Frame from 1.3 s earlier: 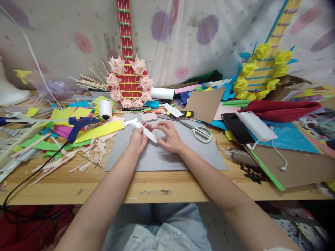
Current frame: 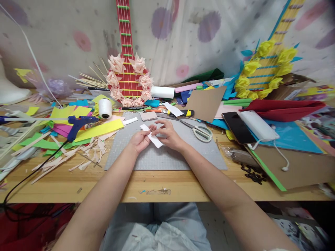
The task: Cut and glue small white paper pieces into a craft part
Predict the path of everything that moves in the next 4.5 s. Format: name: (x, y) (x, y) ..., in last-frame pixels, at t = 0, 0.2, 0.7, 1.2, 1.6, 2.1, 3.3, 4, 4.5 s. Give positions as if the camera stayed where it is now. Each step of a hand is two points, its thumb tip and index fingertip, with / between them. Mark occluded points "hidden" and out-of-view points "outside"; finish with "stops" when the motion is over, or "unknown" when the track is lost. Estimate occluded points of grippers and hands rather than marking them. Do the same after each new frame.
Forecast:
left hand: (151, 132)/(153, 124) (151, 129)/(154, 124) (149, 127)/(153, 124) (148, 123)/(159, 124) (148, 127)/(150, 123) (148, 131)/(150, 124) (154, 129)/(153, 122) (152, 128)/(150, 121) (147, 126)/(145, 120)

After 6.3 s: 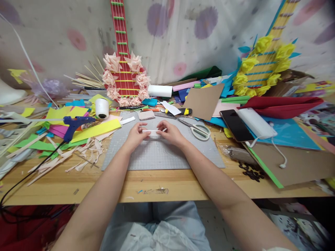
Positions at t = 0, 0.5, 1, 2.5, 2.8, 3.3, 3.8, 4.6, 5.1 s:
folded white paper strip: (150, 132) (140, 123) (133, 120) (136, 122) (139, 123) (143, 123) (139, 122) (117, 116) (125, 117)
white-handled scissors: (194, 128) (194, 128) (194, 128) (157, 130) (157, 130) (160, 127) (170, 120) (181, 124) (182, 124)
left hand: (152, 132)/(148, 125) (139, 125)/(136, 122) (131, 123)/(130, 118) (134, 124)/(132, 118) (137, 125)/(135, 122) (140, 126)/(136, 124) (137, 124)/(132, 123) (118, 118)/(109, 117) (124, 117)/(117, 114)
right hand: (158, 132)/(157, 128) (186, 127)/(186, 123) (195, 131)/(196, 129) (159, 125)/(151, 138) (159, 125)/(151, 137) (160, 122)/(154, 133) (169, 117)/(165, 126) (182, 128)/(182, 125) (182, 128)/(182, 125)

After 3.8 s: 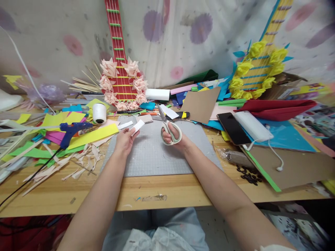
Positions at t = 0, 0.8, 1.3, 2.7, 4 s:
folded white paper strip: (137, 127) (114, 122) (123, 122) (124, 126) (124, 125)
white-handled scissors: (167, 127) (179, 129) (180, 128) (178, 129) (177, 128)
left hand: (135, 129)/(130, 129) (115, 123)/(107, 123) (122, 122)/(114, 119) (121, 129)/(119, 126) (123, 130)/(122, 125)
right hand: (166, 122)/(163, 131) (180, 132)/(180, 128) (180, 132)/(180, 128) (182, 131)/(182, 127) (182, 129)/(180, 130)

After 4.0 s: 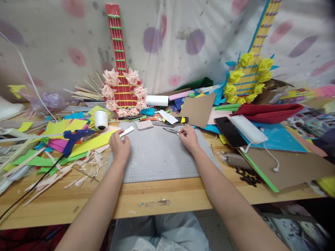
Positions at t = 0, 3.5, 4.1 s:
length of white thread: hidden (111, 122) (147, 136)
left hand: (125, 136)/(124, 132) (100, 111)/(101, 112) (151, 140)/(153, 139)
right hand: (182, 133)/(180, 134) (118, 127)/(118, 121) (145, 128)/(144, 130)

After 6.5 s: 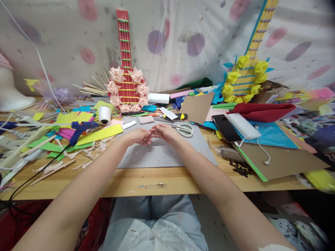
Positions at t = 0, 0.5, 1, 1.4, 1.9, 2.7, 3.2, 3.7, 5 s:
white-handled scissors: (181, 128) (181, 128) (181, 128) (181, 128) (181, 128) (179, 128) (177, 129) (162, 134) (160, 133)
length of white thread: (151, 133) (152, 135) (151, 132) (151, 133) (151, 132) (145, 133) (146, 128) (151, 128) (153, 130)
left hand: (154, 133)/(153, 138) (156, 135)/(155, 135) (149, 135)/(147, 137) (148, 136)/(146, 137) (149, 137)/(146, 138) (145, 137)/(143, 137) (147, 126)/(146, 128) (152, 128)/(150, 130) (156, 130)/(154, 132)
right hand: (156, 126)/(153, 128) (154, 128)/(151, 129) (159, 127)/(161, 123) (158, 128)/(160, 125) (159, 126)/(161, 127) (187, 133)/(185, 130) (177, 137)/(180, 127) (158, 146)/(162, 134) (153, 136)/(157, 141)

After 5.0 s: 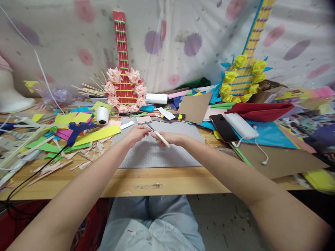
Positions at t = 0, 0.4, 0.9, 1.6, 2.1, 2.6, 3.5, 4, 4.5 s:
white-handled scissors: (157, 134) (160, 134) (160, 136) (159, 136) (157, 137) (153, 139) (153, 140) (155, 139) (157, 138)
length of white thread: (150, 130) (152, 131) (152, 133) (151, 134) (151, 137) (148, 139) (148, 139) (150, 140) (150, 137)
left hand: (152, 131)/(150, 132) (155, 131)/(153, 132) (154, 133)/(154, 134) (153, 133)/(153, 134) (152, 137)/(151, 139) (150, 139)/(149, 140) (150, 140)/(148, 139) (153, 140)/(150, 140) (152, 136)/(149, 138)
right hand: (149, 137)/(153, 141) (153, 134)/(157, 142) (151, 140)/(160, 144) (154, 145)/(157, 147) (157, 146)/(159, 145) (156, 148)/(158, 145) (154, 149)/(157, 146) (155, 149)/(160, 146) (154, 131)/(158, 148)

